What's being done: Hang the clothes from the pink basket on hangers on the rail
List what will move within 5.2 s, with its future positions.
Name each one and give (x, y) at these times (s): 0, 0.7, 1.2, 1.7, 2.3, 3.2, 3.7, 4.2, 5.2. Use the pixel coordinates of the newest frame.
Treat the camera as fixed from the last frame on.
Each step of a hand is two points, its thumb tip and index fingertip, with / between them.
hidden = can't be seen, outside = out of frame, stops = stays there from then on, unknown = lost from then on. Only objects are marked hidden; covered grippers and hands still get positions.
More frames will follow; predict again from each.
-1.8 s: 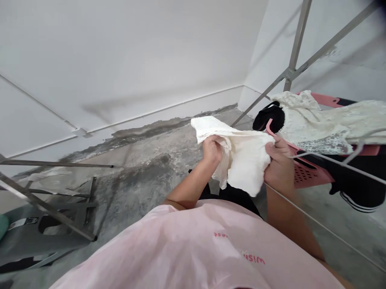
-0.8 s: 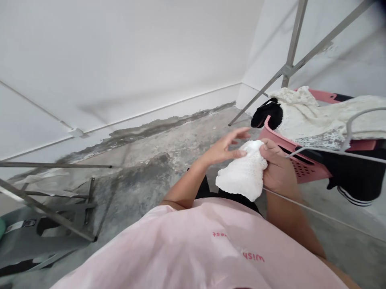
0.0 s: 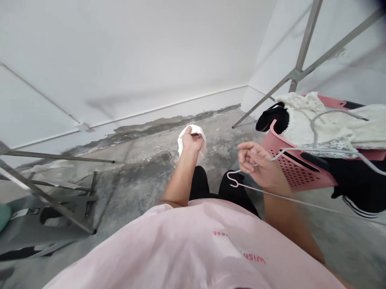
plain cream top: (191, 138) (225, 151) (249, 171) (240, 176) (238, 172) (198, 148) (204, 149) (214, 154) (211, 163)
pale grey wire hanger: (305, 165) (293, 178) (337, 182) (337, 181) (343, 185) (230, 151) (248, 164) (288, 151) (264, 132)
left hand: (191, 127)/(192, 126) (226, 124)/(222, 126) (212, 123)/(205, 128) (247, 160)/(250, 158) (222, 151)/(224, 150) (192, 125)/(194, 118) (196, 125)/(196, 125) (208, 130)/(207, 129) (201, 130)/(199, 125)
right hand: (250, 151)/(241, 148) (238, 151)/(240, 152) (277, 156)/(270, 156) (267, 158)/(260, 161) (271, 158)/(265, 163) (238, 158)/(242, 156) (277, 150)/(269, 151) (336, 168)/(329, 159) (288, 163)/(274, 164)

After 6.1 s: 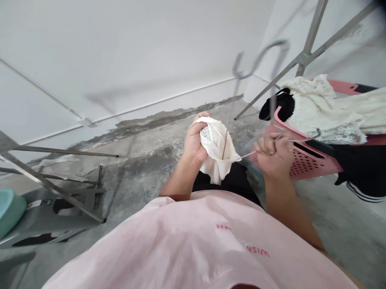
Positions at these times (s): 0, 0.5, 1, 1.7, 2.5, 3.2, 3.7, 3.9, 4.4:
plain cream top: (217, 148) (226, 146) (229, 150) (231, 157) (252, 134) (270, 131) (249, 152) (252, 148) (222, 167)
pale grey wire hanger: (256, 120) (271, 149) (285, 139) (259, 145) (293, 133) (300, 136) (280, 140) (277, 140) (236, 131)
left hand: (209, 118)/(208, 115) (198, 118)/(193, 115) (200, 120)/(196, 119) (195, 127)/(192, 119) (239, 184)/(232, 173) (242, 184)/(231, 184) (232, 163)/(230, 164) (238, 182)/(227, 179) (216, 175)/(204, 166)
right hand: (283, 136)/(272, 138) (267, 153)/(261, 149) (289, 146)/(284, 143) (259, 148)/(254, 150) (300, 129)/(294, 122) (314, 129)/(313, 120) (285, 135)/(286, 119) (274, 135)/(284, 119) (233, 125)/(240, 113)

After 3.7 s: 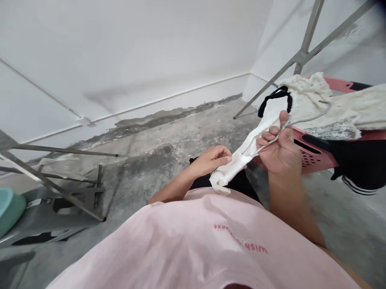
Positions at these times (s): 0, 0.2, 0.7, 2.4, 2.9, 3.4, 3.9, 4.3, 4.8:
plain cream top: (249, 148) (251, 145) (219, 164) hidden hidden hidden (49, 145) stops
pale grey wire hanger: (277, 135) (275, 134) (236, 126) hidden hidden hidden hidden hidden hidden
cream lace top: (338, 110) (338, 110) (338, 110) (338, 110) (338, 110) (338, 110) (338, 110) (338, 110) (373, 106)
left hand: (232, 158)/(230, 159) (237, 176)/(227, 174) (217, 169)/(205, 162) unknown
right hand: (282, 130)/(283, 115) (272, 130)/(282, 115) (232, 120)/(240, 109) (190, 151)/(190, 149) (190, 154)/(190, 152) (187, 155)/(188, 157) (224, 151)/(219, 152) (305, 131)/(300, 129) (285, 117)/(296, 120)

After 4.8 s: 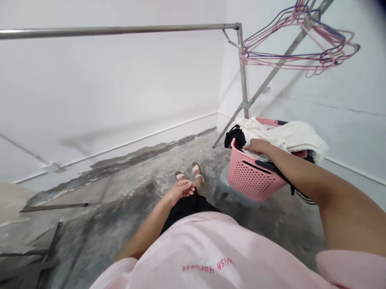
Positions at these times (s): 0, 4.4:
cream lace top: (283, 138) (184, 176)
left hand: (194, 181)/(194, 185) (181, 176)/(177, 166)
right hand: (244, 147)/(252, 147) (196, 163)/(199, 163)

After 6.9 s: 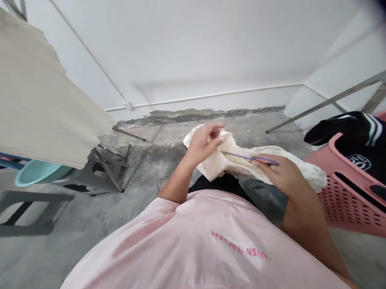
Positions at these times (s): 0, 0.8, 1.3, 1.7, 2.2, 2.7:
cream lace top: (247, 161) (250, 168) (246, 147) (237, 144) (168, 114) (16, 72)
purple wire hanger: (250, 159) (237, 127) (267, 114) (221, 127) (96, 36) outside
left hand: (227, 138)/(223, 131) (197, 123)/(196, 120) (262, 171)/(260, 164) (230, 149)/(227, 155) (90, 104)/(95, 113) outside
right hand: (254, 161)/(255, 162) (276, 159)/(277, 158) (249, 159)/(253, 151) (223, 179)/(221, 158) (218, 183)/(209, 171) (215, 189)/(207, 182)

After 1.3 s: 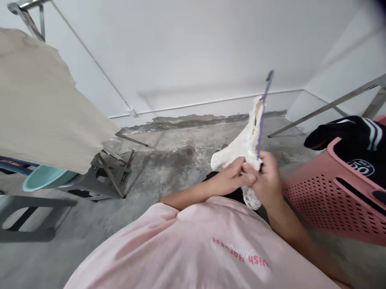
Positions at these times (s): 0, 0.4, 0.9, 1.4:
cream lace top: (242, 153) (234, 150) (168, 121) (33, 87)
purple wire hanger: (261, 120) (218, 133) (104, 55) outside
left hand: (258, 176)/(256, 169) (227, 155)/(224, 160) (96, 113)/(100, 122) outside
right hand: (245, 164)/(250, 156) (221, 184)/(219, 163) (217, 188)/(208, 176) (214, 194)/(206, 187)

